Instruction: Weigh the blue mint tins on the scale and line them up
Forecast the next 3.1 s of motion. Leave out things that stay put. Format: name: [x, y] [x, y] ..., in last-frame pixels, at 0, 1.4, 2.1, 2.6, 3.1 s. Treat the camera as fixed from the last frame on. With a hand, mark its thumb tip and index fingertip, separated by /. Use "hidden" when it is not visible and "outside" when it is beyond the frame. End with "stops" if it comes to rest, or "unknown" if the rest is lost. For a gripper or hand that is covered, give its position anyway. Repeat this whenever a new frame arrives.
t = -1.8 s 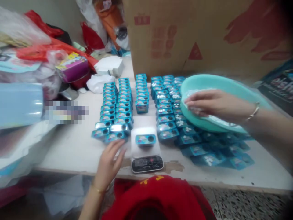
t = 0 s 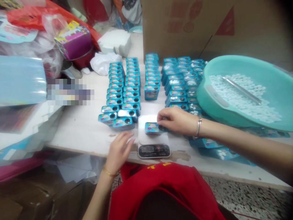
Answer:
right hand: [160, 123]/[160, 126] [160, 124]/[154, 125] unknown

